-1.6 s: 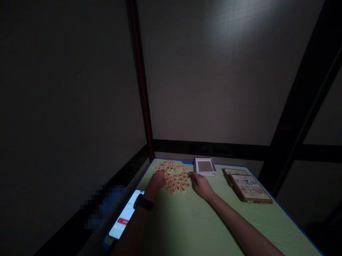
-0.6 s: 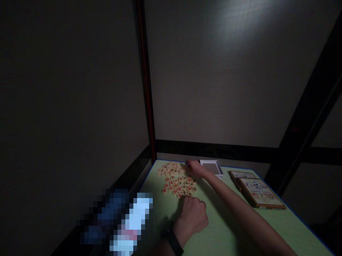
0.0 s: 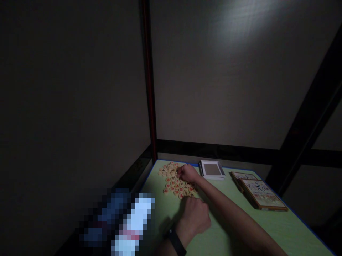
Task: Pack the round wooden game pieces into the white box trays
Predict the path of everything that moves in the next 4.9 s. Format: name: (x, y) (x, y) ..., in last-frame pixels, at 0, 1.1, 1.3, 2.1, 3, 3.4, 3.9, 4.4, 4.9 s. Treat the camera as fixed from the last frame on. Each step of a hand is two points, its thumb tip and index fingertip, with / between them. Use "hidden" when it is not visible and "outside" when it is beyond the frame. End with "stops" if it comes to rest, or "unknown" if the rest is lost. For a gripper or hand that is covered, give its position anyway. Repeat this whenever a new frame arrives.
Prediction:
right hand: (182, 177)/(178, 177) (183, 175)/(178, 174) (184, 176)/(178, 175) (184, 175)/(180, 177) (189, 171)/(186, 170) (193, 172)/(189, 172) (188, 170)/(185, 170) (189, 171)/(183, 171) (198, 173)/(194, 176)

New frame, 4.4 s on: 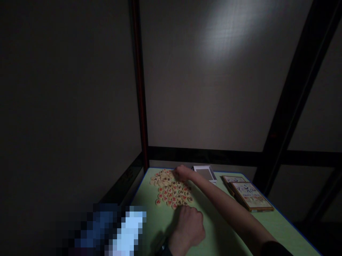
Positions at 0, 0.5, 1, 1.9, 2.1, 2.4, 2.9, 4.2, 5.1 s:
right hand: (181, 178)/(176, 178) (191, 179)/(186, 182) unknown

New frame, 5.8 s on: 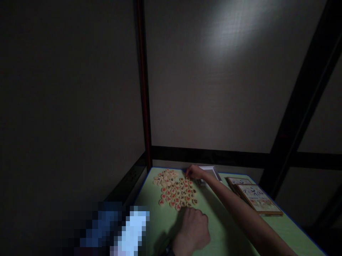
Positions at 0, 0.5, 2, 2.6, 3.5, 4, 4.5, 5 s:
round wooden game piece: hidden hidden (189, 177) (191, 191) hidden hidden hidden hidden
left hand: (204, 229)/(203, 225) (205, 229)/(204, 225) (206, 230)/(204, 225) (213, 242)/(211, 238) (214, 243)/(211, 236) (211, 241)/(210, 235) (214, 244)/(211, 237) (214, 241)/(212, 238)
right hand: (189, 177)/(185, 179) (188, 175)/(184, 177) (192, 178)/(191, 181) (201, 206)/(198, 204) (176, 178)/(173, 177) (179, 178)/(176, 179) (167, 182)/(166, 182) unknown

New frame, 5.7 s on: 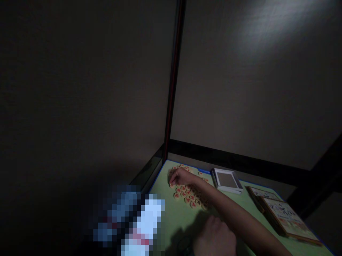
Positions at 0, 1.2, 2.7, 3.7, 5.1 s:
round wooden game piece: hidden hidden (171, 171) (215, 204) (212, 200)
round wooden game piece: hidden hidden hidden (173, 171) (181, 192)
left hand: (231, 250)/(226, 244) (229, 248)/(227, 244) (230, 245)/(236, 235) (171, 175)/(170, 175) (178, 202)/(181, 201)
right hand: (175, 184)/(169, 185) (181, 176)/(180, 179) (175, 178)/(170, 174) (216, 208)/(209, 202) (217, 204)/(209, 198)

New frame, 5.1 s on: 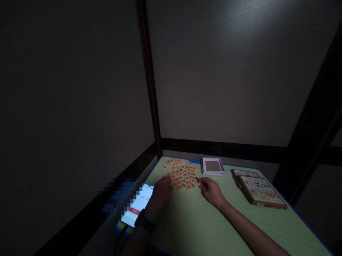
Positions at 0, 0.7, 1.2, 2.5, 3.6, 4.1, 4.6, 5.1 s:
round wooden game piece: hidden hidden hidden hidden (168, 165) (167, 167) (166, 167) (162, 170)
left hand: (168, 186)/(171, 186) (163, 168)/(164, 166) (166, 170)/(169, 171) (163, 173)/(166, 175) (167, 167)/(168, 168) (170, 169)/(168, 170) (165, 170)/(167, 171) (161, 172)/(163, 172)

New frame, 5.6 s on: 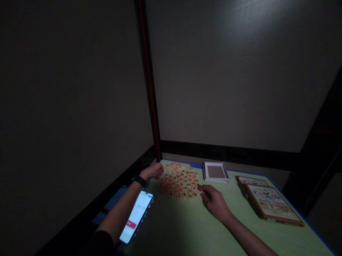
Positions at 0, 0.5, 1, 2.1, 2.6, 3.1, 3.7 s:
left hand: (160, 174)/(164, 174) (168, 170)/(172, 171) unknown

